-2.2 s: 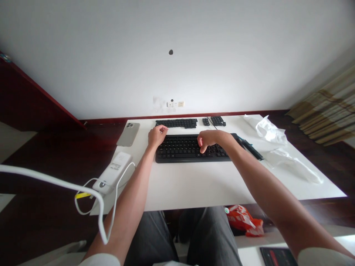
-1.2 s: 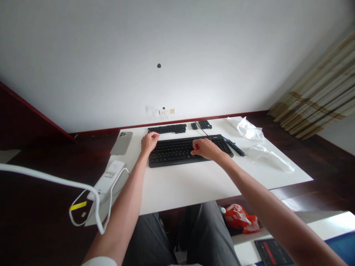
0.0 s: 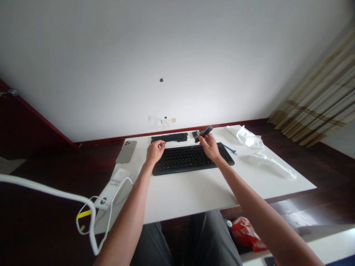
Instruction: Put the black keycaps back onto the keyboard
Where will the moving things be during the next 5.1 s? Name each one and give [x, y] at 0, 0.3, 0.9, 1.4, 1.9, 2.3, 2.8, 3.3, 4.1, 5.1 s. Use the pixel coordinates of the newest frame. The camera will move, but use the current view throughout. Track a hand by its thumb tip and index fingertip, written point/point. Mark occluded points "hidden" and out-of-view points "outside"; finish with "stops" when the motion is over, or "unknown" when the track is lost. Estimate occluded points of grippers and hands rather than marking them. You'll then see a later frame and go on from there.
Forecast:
black-handled keycap puller: [204, 133] [207, 140] [199, 142] [197, 143] [198, 143] [197, 143] [193, 147] [197, 143] [196, 143] [196, 151]
left hand: [163, 145]/[166, 145] [173, 148]/[175, 148] [184, 155]/[185, 155] [187, 158]/[189, 158] [187, 158]/[189, 159] [187, 159]/[188, 161] [187, 159]/[187, 161] [194, 168]/[188, 162] [190, 169]/[187, 162] [188, 165]/[186, 163]
right hand: [199, 138]/[200, 137] [199, 141]/[202, 143] [194, 144]/[195, 146] [191, 146]/[192, 150] [191, 148]/[192, 155] [190, 148]/[191, 154] [188, 152]/[189, 155] [191, 147]/[193, 153] [191, 147]/[192, 155] [188, 156]/[190, 161]

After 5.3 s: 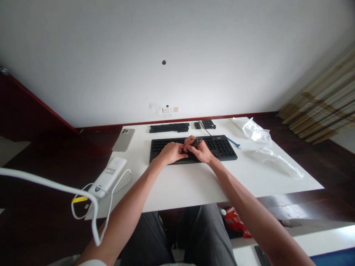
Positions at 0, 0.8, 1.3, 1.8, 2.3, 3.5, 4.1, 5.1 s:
black-handled keycap puller: [196, 143] [198, 139] [205, 136] [227, 129] [241, 149] stops
left hand: [188, 156]/[185, 154] [187, 155]/[186, 152] [191, 154]/[187, 154] [188, 152]/[190, 151] [187, 152]/[189, 152] [187, 146]/[187, 148] [188, 146]/[188, 145] [177, 140]/[179, 139]
right hand: [187, 145]/[187, 151] [188, 137]/[195, 147] [193, 134]/[200, 144] [228, 129]/[224, 127] [240, 151]/[241, 147] [190, 149]/[188, 146] [191, 149]/[189, 147] [191, 152]/[189, 152]

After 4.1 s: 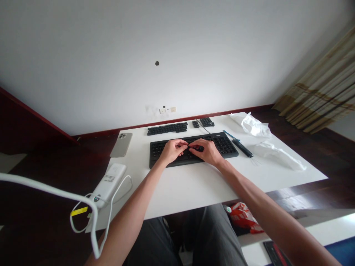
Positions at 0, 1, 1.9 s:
left hand: [188, 147]/[188, 145] [176, 141]/[178, 140] [161, 136]/[164, 135]
right hand: [191, 149]/[189, 147] [191, 153]/[189, 153] [195, 155]/[189, 158]

